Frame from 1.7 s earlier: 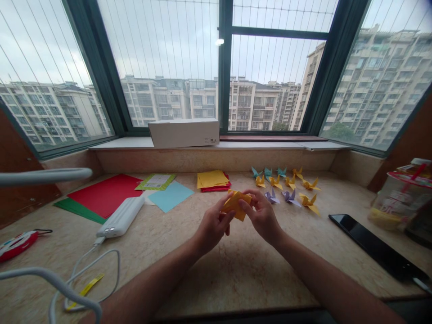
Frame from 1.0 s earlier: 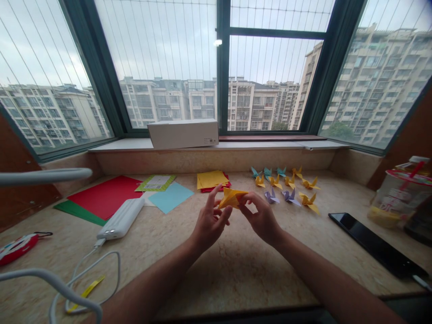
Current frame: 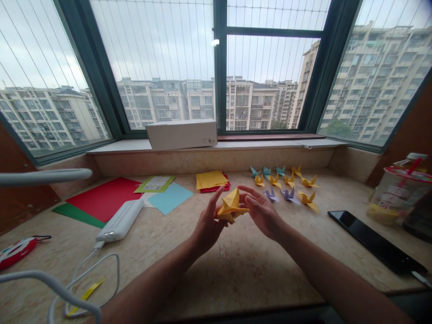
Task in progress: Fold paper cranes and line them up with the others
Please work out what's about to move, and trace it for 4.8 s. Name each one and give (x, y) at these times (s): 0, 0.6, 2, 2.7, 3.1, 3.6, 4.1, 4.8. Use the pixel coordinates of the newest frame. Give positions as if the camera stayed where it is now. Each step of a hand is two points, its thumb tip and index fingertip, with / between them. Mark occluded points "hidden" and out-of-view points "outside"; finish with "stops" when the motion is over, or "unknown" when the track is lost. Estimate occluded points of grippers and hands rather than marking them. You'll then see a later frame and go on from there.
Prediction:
left hand: (230, 216)/(221, 187) (229, 207)/(230, 209) (212, 197)/(213, 183) (223, 203)/(226, 198) (218, 207)/(224, 207) (227, 206)/(227, 202) (229, 206)/(232, 207) (229, 204)/(229, 208)
right hand: (246, 199)/(236, 189) (244, 200)/(239, 193) (242, 203)/(239, 202) (240, 203)/(241, 200) (247, 199)/(241, 200) (236, 209)/(234, 204) (240, 208)/(233, 201) (239, 199)/(234, 198)

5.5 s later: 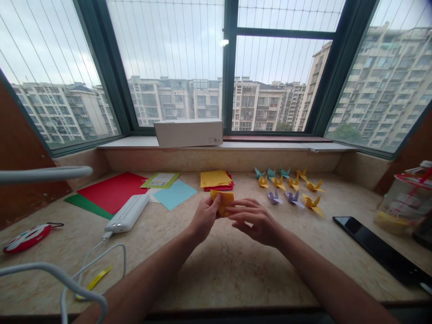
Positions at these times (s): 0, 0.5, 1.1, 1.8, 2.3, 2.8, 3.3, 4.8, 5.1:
partly folded yellow origami paper: (225, 202) (233, 213) (237, 231) (232, 228) (233, 229) (232, 228) (231, 228) (232, 233) (232, 232)
left hand: (224, 194)/(230, 199) (234, 203)/(237, 209) (230, 217)/(231, 222) (224, 234)/(227, 237) (221, 245)/(228, 248) (223, 244)/(234, 244) (223, 244)/(234, 244) (224, 249)/(230, 247) (227, 251)/(231, 251)
right hand: (235, 225)/(227, 222) (237, 209)/(239, 193) (239, 221)/(230, 213) (239, 240)/(240, 239) (241, 235)/(241, 240) (239, 232)/(241, 238) (238, 232)/(240, 237) (234, 232)/(232, 235) (236, 235)/(232, 237)

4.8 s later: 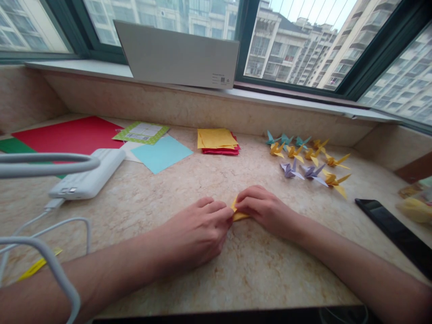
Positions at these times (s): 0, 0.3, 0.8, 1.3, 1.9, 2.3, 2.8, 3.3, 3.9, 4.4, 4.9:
partly folded yellow origami paper: (238, 212) (237, 211) (237, 210) (244, 207) (243, 205) (243, 203) (243, 203) (246, 203) (239, 207) (230, 206) (237, 200)
left hand: (227, 234)/(233, 228) (232, 239)/(235, 235) (233, 241)/(237, 230) (240, 240)/(245, 226) (240, 235)/(245, 224) (240, 234)/(241, 232) (238, 225)/(244, 225) (240, 220)/(248, 213) (230, 207)/(245, 203) (225, 204)/(225, 207) (221, 199)/(228, 198)
right hand: (239, 211)/(236, 213) (242, 214)/(235, 215) (245, 217)/(237, 214) (247, 209)/(245, 204) (248, 208)/(248, 208) (249, 214)/(238, 211) (249, 216)/(238, 215) (253, 222)/(246, 224) (249, 204)/(241, 199) (239, 221)/(234, 214) (244, 211)/(237, 215)

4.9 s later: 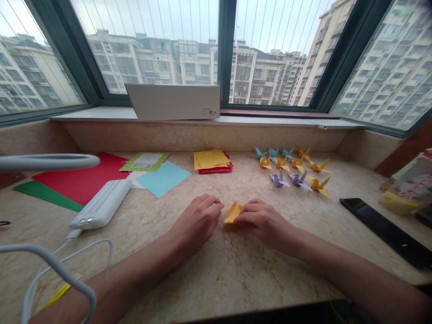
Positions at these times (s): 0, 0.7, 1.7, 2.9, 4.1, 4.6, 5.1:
partly folded yellow origami paper: (233, 213) (235, 214) (243, 216) (238, 223) (237, 223) stops
left hand: (219, 213)/(225, 212) (229, 226)/(230, 231) (233, 224)/(237, 218) (234, 223)/(232, 223) (233, 226)/(235, 228) (225, 227)/(229, 230) (225, 223)/(226, 227)
right hand: (240, 223)/(234, 227) (241, 212)/(245, 218) (253, 209)/(248, 212) (241, 216)/(237, 214) (248, 236)/(239, 229) (240, 231)/(247, 232) (241, 230)/(247, 230)

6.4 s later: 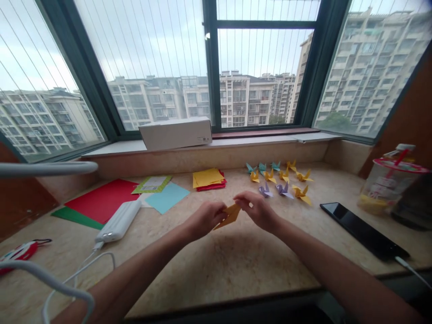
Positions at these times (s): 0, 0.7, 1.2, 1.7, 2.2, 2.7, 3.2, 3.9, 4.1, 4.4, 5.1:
partly folded yellow origami paper: (229, 215) (231, 206) (228, 204) (221, 204) (221, 202) (224, 201) (227, 202) (224, 202) (224, 202) (229, 203) (223, 195)
left hand: (227, 216)/(227, 220) (236, 205)/(237, 204) (233, 204)/(236, 203) (226, 200)/(232, 200) (227, 201)/(233, 200) (232, 204)/(236, 200) (236, 207)/(239, 203) (230, 203)/(235, 203) (224, 202)/(233, 201) (225, 201)/(224, 192) (222, 197)/(223, 192)
right hand: (237, 201)/(234, 201) (236, 201)/(233, 198) (235, 205)/(231, 203) (233, 213)/(225, 207) (233, 207)/(231, 207) (236, 204)/(232, 203) (236, 203)/(234, 201) (233, 210)/(231, 210) (233, 212)/(228, 209) (239, 202)/(236, 203) (239, 197)/(239, 189)

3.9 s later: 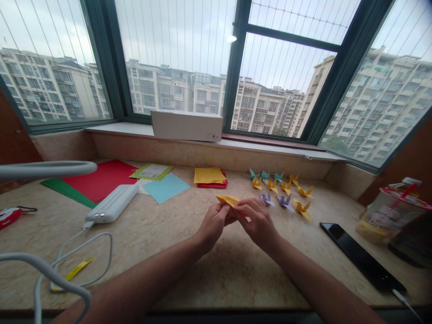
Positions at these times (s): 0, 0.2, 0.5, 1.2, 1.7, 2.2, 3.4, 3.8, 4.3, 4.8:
partly folded yellow origami paper: (229, 202) (229, 202) (234, 204) (229, 195) (237, 204) (228, 198) (230, 200) (234, 202) (234, 206) (241, 211)
left hand: (235, 204)/(239, 206) (229, 202)/(238, 203) (230, 201)/(229, 192) (228, 196)/(228, 192) (241, 209)/(241, 205) (239, 207)/(237, 201) (240, 208)/(237, 205) (241, 208)/(240, 205) (240, 206)/(239, 208) (246, 211)/(243, 211)
right hand: (237, 212)/(234, 212) (236, 214)/(232, 210) (244, 205)/(240, 205) (246, 199)/(246, 191) (242, 205)/(241, 204) (239, 212)/(233, 201) (238, 210)/(233, 206) (240, 203)/(240, 197) (238, 206)/(239, 206) (241, 205)/(245, 206)

